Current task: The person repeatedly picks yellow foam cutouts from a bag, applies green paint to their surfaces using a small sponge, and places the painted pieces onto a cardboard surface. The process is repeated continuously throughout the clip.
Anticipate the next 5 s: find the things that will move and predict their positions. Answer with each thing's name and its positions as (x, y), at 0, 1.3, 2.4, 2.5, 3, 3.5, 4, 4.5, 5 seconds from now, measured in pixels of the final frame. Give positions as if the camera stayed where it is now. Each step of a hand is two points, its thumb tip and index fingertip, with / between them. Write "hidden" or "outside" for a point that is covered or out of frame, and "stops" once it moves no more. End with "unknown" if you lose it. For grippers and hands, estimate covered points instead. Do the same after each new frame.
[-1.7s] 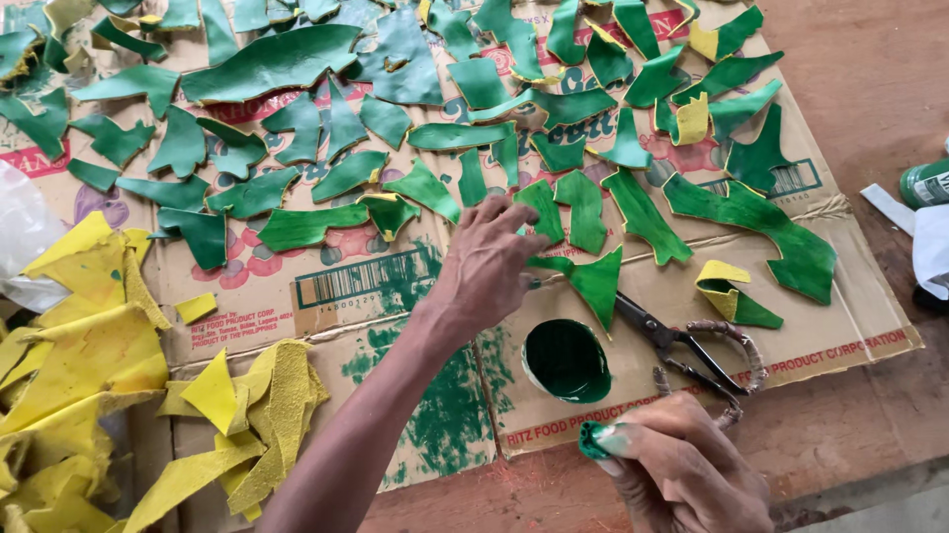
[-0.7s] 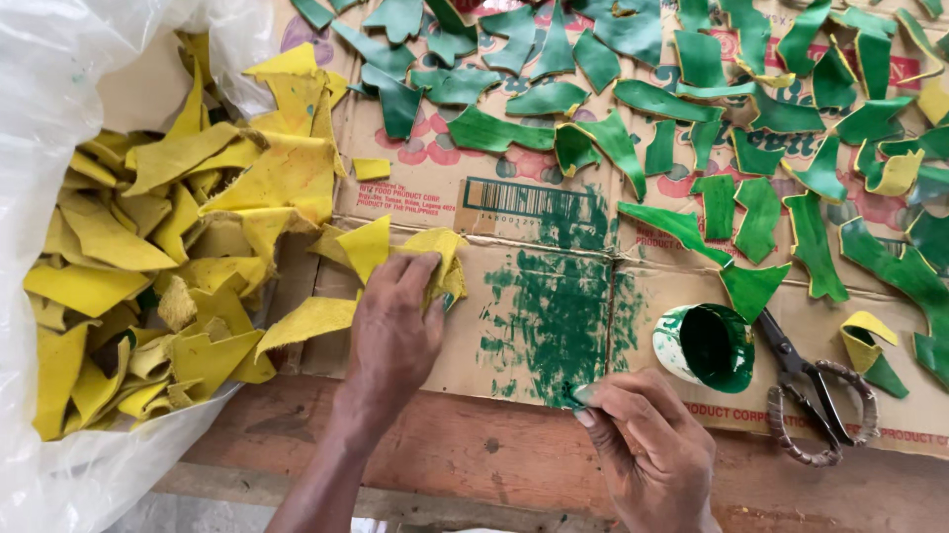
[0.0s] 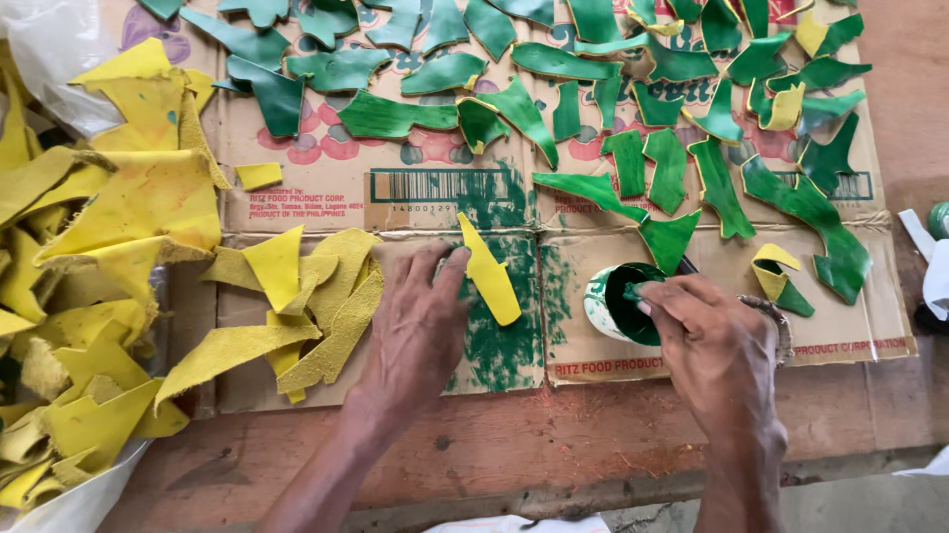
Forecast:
small paint-soaked sponge: (635, 295) (654, 296) (478, 271) (478, 290) (499, 303) (499, 296) (500, 289) (500, 281) (513, 218)
narrow tapered foam cutout: (489, 274) (478, 250) (472, 294) (470, 295) (478, 294) (473, 297) (464, 242) (486, 286) (482, 297)
left hand: (459, 307)/(461, 248) (491, 331)/(505, 272) (474, 356)/(474, 344) (475, 356)/(472, 342) (447, 288)/(447, 279) (440, 297)/(444, 286) (425, 312)/(428, 274) (469, 287)/(465, 298) (467, 311)/(450, 284)
right hand: (650, 301)/(645, 286) (660, 309)/(659, 288) (484, 278)/(478, 264) (485, 296)/(479, 282) (503, 308)/(494, 299) (488, 330)/(481, 319) (477, 303)/(464, 288) (508, 291)/(505, 271) (504, 218)/(501, 204)

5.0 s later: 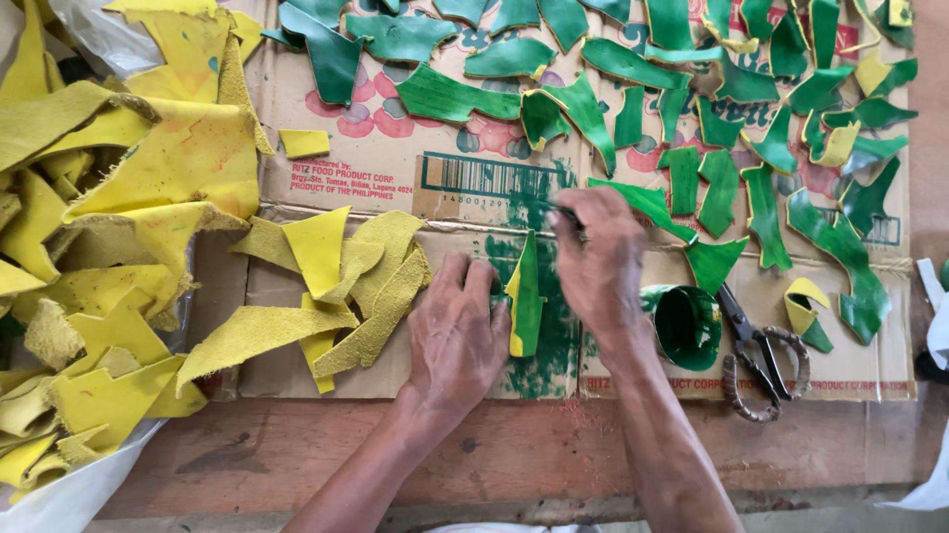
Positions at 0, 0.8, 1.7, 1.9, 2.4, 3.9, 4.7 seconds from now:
small paint-soaked sponge: (560, 216) (521, 337) (522, 329) (522, 327) (521, 302) (528, 254) hidden
narrow tapered foam cutout: (525, 296) (531, 285) (528, 329) (528, 330) (523, 322) (517, 310) (515, 305)
left hand: (503, 307)/(490, 278) (518, 224)/(548, 217) (500, 259)/(539, 259) (510, 271)/(542, 268) (510, 234)/(542, 239) (498, 238)/(525, 229) (506, 234)/(529, 226)
right hand: (550, 215)/(551, 200) (531, 342)/(524, 324) (530, 332)/(526, 316) (528, 332)/(525, 315) (523, 305)/(522, 287) (538, 267)/(529, 250) (558, 327)/(553, 322)

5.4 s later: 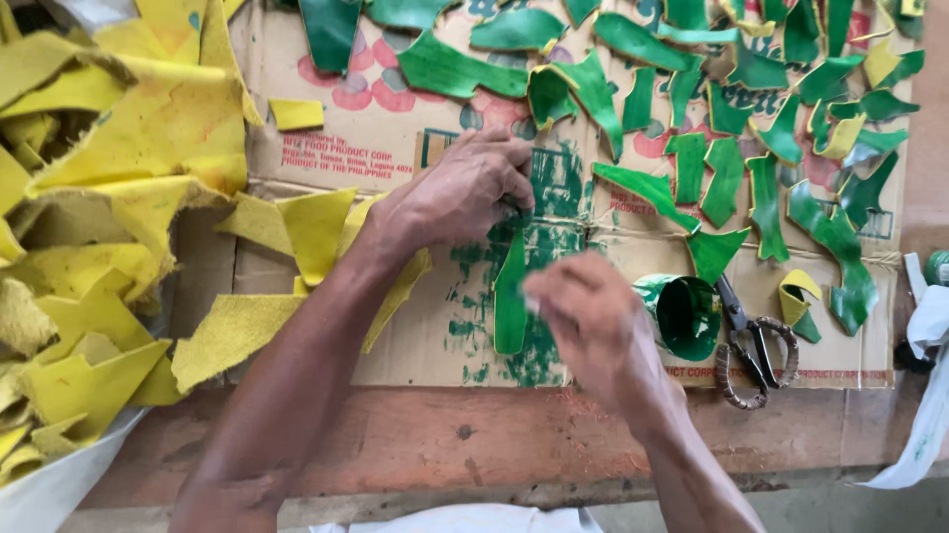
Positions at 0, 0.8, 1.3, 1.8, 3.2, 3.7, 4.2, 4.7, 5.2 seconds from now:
small paint-soaked sponge: hidden hidden (529, 404) (556, 389) (576, 370) (543, 373) (594, 363) (618, 358) (621, 314)
narrow tapered foam cutout: (510, 293) (505, 301) (513, 293) (531, 269) (565, 145) (540, 143) stops
triangular foam cutout: (316, 230) (316, 230) (316, 230) (316, 230) (316, 230) (312, 218) (504, 295) (499, 290) (497, 281)
left hand: (503, 218)/(527, 211) (501, 213)/(524, 208) (511, 219)/(524, 169) (510, 327)/(521, 235) (535, 203)/(594, 124) (333, 247)/(256, 141) (468, 311)/(491, 254) (551, 354)/(522, 270) (535, 370)/(528, 303)
right hand: (537, 308)/(524, 298) (515, 276)/(507, 261) (544, 420)/(543, 406) (555, 398)/(560, 383) (571, 381)/(581, 363) (544, 381)/(551, 368) (591, 367)/(607, 359) (620, 369)/(636, 358) (629, 327)/(639, 308)

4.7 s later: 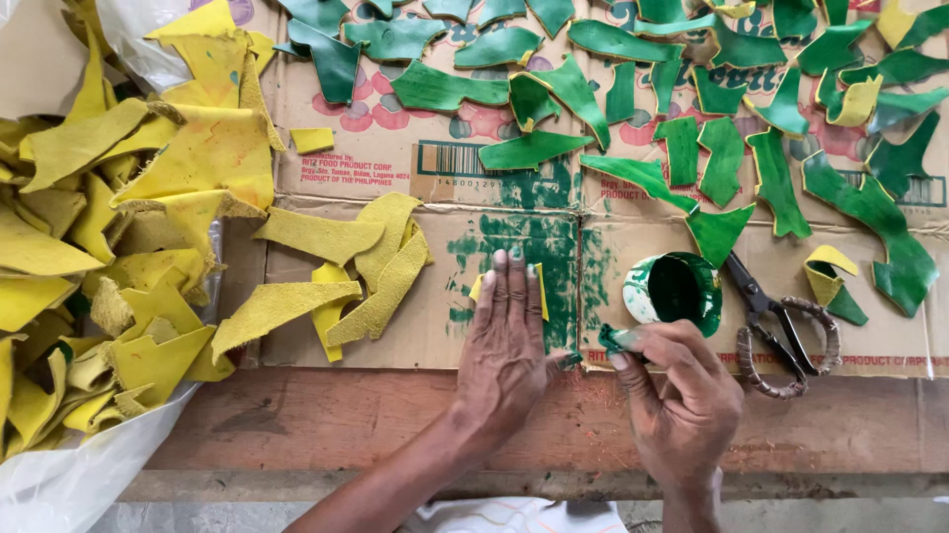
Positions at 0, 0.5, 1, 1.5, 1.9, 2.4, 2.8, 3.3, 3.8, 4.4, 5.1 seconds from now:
small paint-soaked sponge: (612, 339) (611, 295) (557, 271) (564, 333) (551, 313) (476, 243) (478, 241) (487, 231) (484, 249) (491, 278) (493, 288)
triangular foam cutout: (512, 290) (508, 282) (515, 288) (513, 294) (498, 303) (493, 305) (492, 307) (497, 307) (494, 307) (492, 318) (498, 322)
left hand: (568, 350)/(530, 269) (551, 366)/(536, 299) (513, 320)/(478, 255) (522, 309)/(526, 256) (503, 335)/(470, 221) (496, 339)/(464, 257) (486, 341)/(478, 272) (481, 341)/(478, 264) (483, 338)/(457, 272) (468, 272)/(505, 254) (474, 263)/(504, 258)
right hand: (617, 350)/(628, 336) (622, 307)/(628, 287) (564, 278)/(568, 265) (570, 337)/(572, 321) (553, 324)/(555, 308) (488, 250)/(486, 236) (489, 244)/(487, 230) (494, 234)/(491, 218) (493, 257)/(485, 244) (501, 290)/(492, 274) (513, 297)/(488, 277)

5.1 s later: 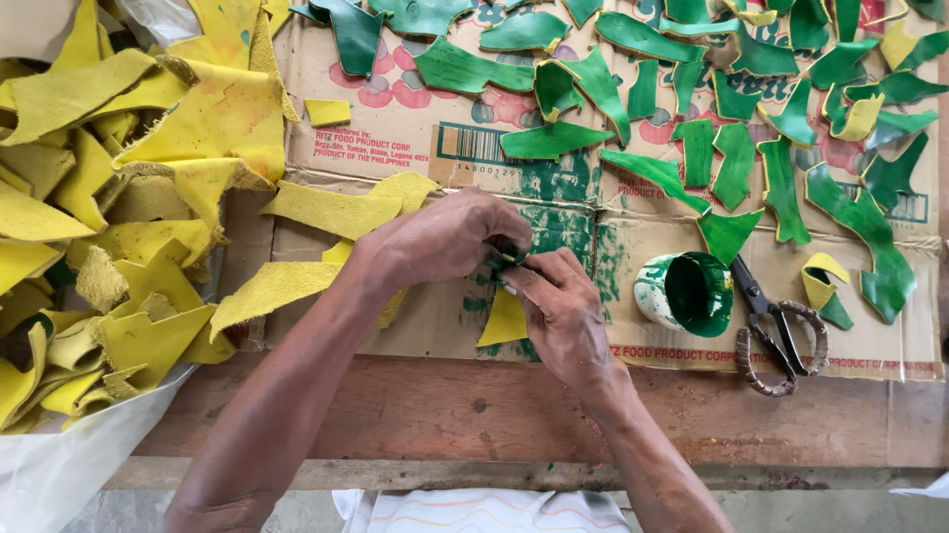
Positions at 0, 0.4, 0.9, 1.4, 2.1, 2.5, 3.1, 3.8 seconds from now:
small paint-soaked sponge: (503, 277) (504, 314) (508, 328) (502, 331) (513, 292) (541, 337) (533, 291) hidden
triangular foam cutout: (504, 311) (504, 305) (507, 305) (511, 294) (507, 306) (515, 306) (524, 305) (534, 307)
right hand: (522, 287)/(500, 266) (528, 322)/(504, 305) (530, 338)/(510, 317) (519, 325)/(502, 315) (522, 285)/(510, 286) (553, 331)/(539, 326) (543, 297)/(533, 292) (583, 349)/(565, 339)

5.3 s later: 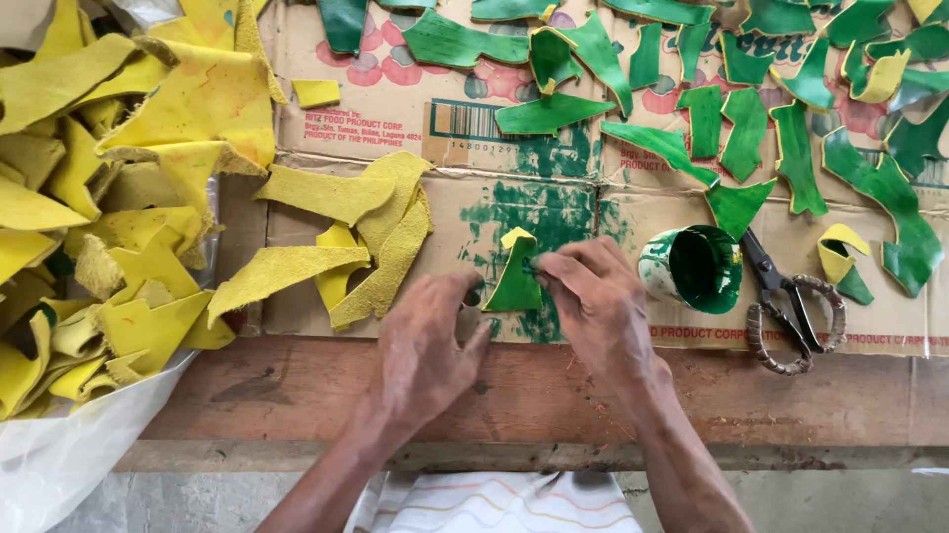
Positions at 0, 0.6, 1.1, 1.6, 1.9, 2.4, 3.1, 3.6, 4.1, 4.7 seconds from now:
small paint-soaked sponge: (534, 268) (549, 319) (522, 256) (527, 200) (555, 160) (516, 283) (544, 331) (552, 333) (566, 320) (572, 307)
triangular foam cutout: (516, 280) (519, 280) (512, 284) (513, 273) (511, 277) (509, 266) (510, 209) (473, 98) (493, 95) (493, 95)
left hand: (484, 329)/(475, 280) (482, 321)/(475, 293) (462, 324)/(471, 302) (467, 321)/(467, 302) (471, 318)/(466, 300) (481, 314)/(465, 289) (478, 264)/(469, 241) (488, 147)/(473, 139) (449, 158)/(438, 138) (358, 188)/(355, 174)
right hand: (544, 277)/(538, 262) (552, 326)/(543, 311) (533, 259)/(515, 245) (525, 199)/(522, 188) (555, 154)/(549, 138) (522, 288)/(513, 272) (554, 342)/(555, 328) (553, 338)/(553, 328) (562, 330)/(566, 317) (567, 320)/(569, 305)

